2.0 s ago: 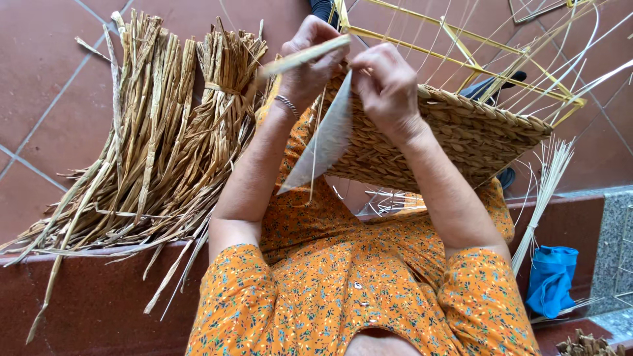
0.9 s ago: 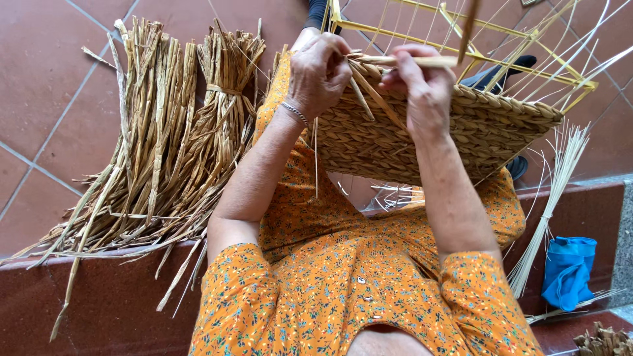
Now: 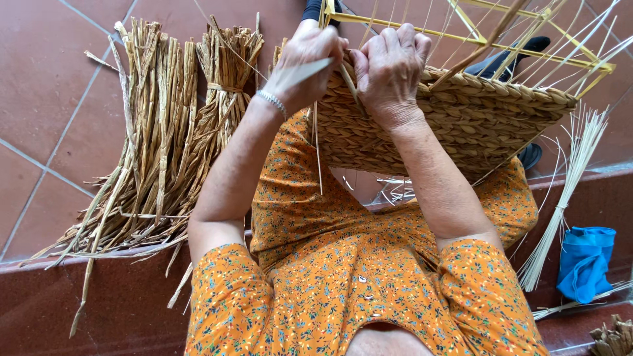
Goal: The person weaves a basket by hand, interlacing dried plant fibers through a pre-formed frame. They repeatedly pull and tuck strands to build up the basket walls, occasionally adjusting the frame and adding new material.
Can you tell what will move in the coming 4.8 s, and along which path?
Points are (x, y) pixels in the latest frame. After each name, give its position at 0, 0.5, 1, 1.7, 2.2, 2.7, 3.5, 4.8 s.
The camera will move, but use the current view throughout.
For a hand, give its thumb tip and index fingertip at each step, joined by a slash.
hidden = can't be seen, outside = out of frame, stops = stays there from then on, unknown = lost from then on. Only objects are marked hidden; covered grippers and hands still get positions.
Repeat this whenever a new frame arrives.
woven basket on yellow frame: (440, 97) (434, 89) (430, 79) (425, 69) (452, 96) (458, 102) (470, 84) (466, 83)
dried brown fiber strand: (465, 62) (397, 90) (354, 59) (354, 59) hidden hidden hidden hidden
dried tan fiber strand: hidden hidden hidden (175, 125) (366, 135) (492, 119) (496, 100) (474, 51)
left hand: (340, 52)/(333, 52) (346, 25)/(338, 20) (197, 61)/(198, 55) (191, 82)/(180, 77) (330, 160)/(334, 147) (358, 49)/(359, 24) (363, 31)/(359, 23) (395, 47)/(400, 25)
right hand: (356, 50)/(368, 55) (451, 105)/(454, 106) (521, 104)/(524, 94) (438, 87)/(438, 84) (429, 112)/(411, 92) unknown

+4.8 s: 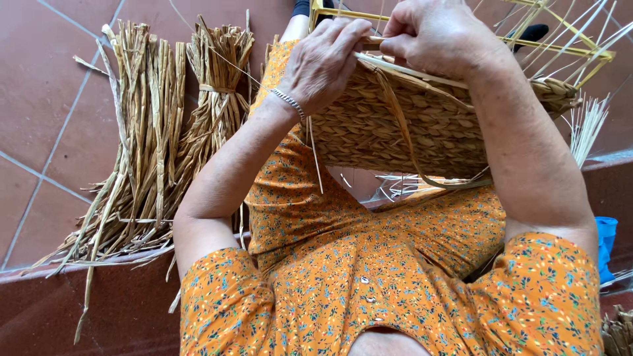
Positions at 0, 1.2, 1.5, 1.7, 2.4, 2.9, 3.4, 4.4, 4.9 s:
woven basket on yellow frame: (430, 84) (437, 92) (438, 86) (440, 87) (446, 86) (442, 86) stops
dried tan fiber strand: (435, 54) (463, 94) (470, 101) (468, 78) (482, 36) (507, 93) (499, 108) (461, 109) (455, 94)
left hand: (362, 52)/(364, 32) (360, 49)/(374, 34) (352, 48)/(383, 22) (355, 65)/(388, 26) (365, 45)/(376, 22) (368, 53)/(368, 48) (378, 21)/outside (392, 41)/(393, 32) (404, 27)/(406, 3)
right hand: (382, 46)/(391, 38) (412, 81)/(418, 70) (403, 82)/(406, 76) (422, 72)/(428, 59) (450, 44)/(474, 50) (408, 62)/(433, 40) (409, 67)/(426, 58) (447, 57)/(452, 52) (424, 54)/(444, 62)

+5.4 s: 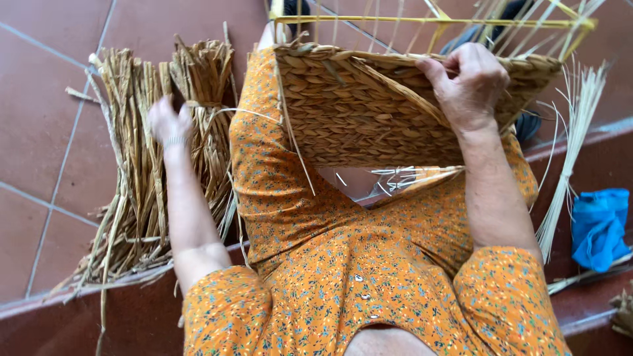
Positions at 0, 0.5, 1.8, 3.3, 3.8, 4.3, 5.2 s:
woven basket on yellow frame: (405, 79) (402, 82) (394, 51) (427, 116) (427, 116) (430, 98) (432, 86)
long dried tan fiber strand: hidden (182, 141) (158, 96) (459, 171) (518, 186) (522, 166) (530, 124)
left hand: (188, 99)/(173, 93) (190, 133)/(183, 130) (158, 78)/(148, 72) (432, 190)/(416, 190) (397, 211)/(396, 204) (374, 62)/(378, 47) (375, 62)/(370, 66)
right hand: (422, 66)/(451, 73) (416, 68)/(445, 75) (428, 42)/(449, 41) (581, 116)/(561, 115) unknown

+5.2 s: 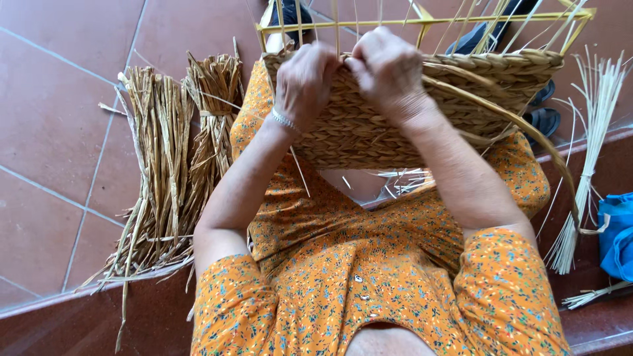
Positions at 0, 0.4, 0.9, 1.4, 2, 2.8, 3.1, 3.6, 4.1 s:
long dried tan fiber strand: (504, 114) (514, 122) (526, 140) (506, 90) (508, 59) (533, 100) (557, 36) (482, 45) (462, 37)
left hand: (336, 56)/(330, 60) (339, 36)/(341, 29) (345, 62)/(358, 39) (373, 74)/(354, 57) (352, 68)/(348, 62) (366, 52)/(380, 39) (373, 80)/(373, 62) (373, 62)/(393, 36) (374, 47)/(382, 26)
right hand: (349, 58)/(360, 52) (370, 92)/(390, 66) (388, 73)/(394, 63) (410, 57)/(412, 46) (377, 46)/(401, 41) (426, 90)/(436, 82) (438, 43)/(443, 35) (446, 40)/(470, 30) (450, 35)/(465, 30)

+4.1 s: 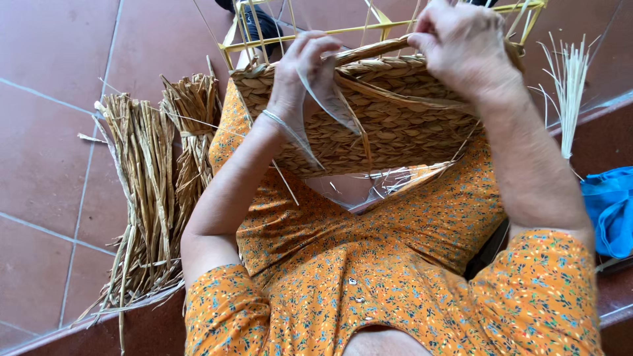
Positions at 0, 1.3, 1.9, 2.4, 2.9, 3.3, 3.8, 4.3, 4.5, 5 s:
woven basket on yellow frame: (371, 83) (370, 89) (373, 77) (380, 77) (374, 83) (378, 84) (386, 81) (383, 83) (378, 84) (386, 77)
long dried tan fiber strand: (415, 42) (481, 83) (526, 34) (522, 64) (519, 50) (509, 80) outside (439, 1) (475, 9) (458, 50)
left hand: (335, 58)/(338, 38) (340, 79)/(363, 45) (355, 56)/(354, 45) (355, 57)/(355, 40) (360, 47)/(351, 10) (365, 72)/(379, 54) (378, 44)/(374, 25) (372, 49)/(374, 40) (371, 68)/(372, 46) (378, 75)/(377, 71)
right hand: (404, 40)/(418, 34) (396, 75)/(396, 61) (397, 45)/(401, 28) (377, 54)/(398, 51) (405, 98)/(418, 81) (521, 96)/(540, 86) (409, 46)/(408, 46) (405, 60)/(403, 57) (399, 38)/(401, 48) (394, 45)/(393, 40)

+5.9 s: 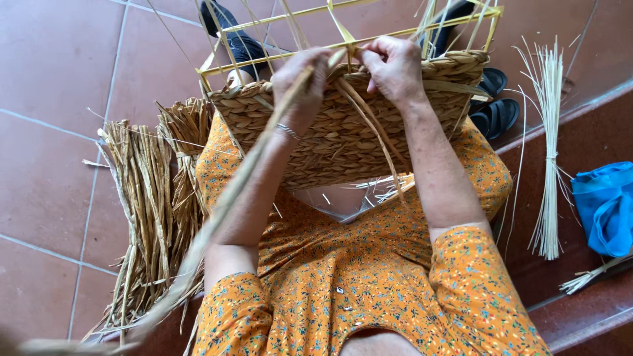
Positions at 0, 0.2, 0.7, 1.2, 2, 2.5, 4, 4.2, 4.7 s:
woven basket on yellow frame: (348, 91) (348, 95) (340, 97) (347, 98) (347, 105) (348, 118) (337, 107) stops
long dried tan fiber strand: (237, 183) (318, 191) (300, 174) (237, 86) (434, 47) (496, 85) (456, 168) (459, 168) (466, 127)
left hand: (327, 54)/(330, 52) (332, 70)/(328, 52) (327, 76)/(327, 61) (219, 86)/(205, 87) (221, 88)/(234, 92) (219, 103)/(231, 106) (353, 80)/(356, 81) (358, 78)/(367, 81) (353, 73)/(352, 70)
right hand: (364, 51)/(362, 53) (376, 53)/(374, 60) (363, 71)/(369, 68) (395, 108)/(395, 103) (558, 64)/(527, 65) (560, 89)/(555, 83) (450, 164)/(453, 170) (454, 166)/(450, 169) (378, 140)/(386, 125)

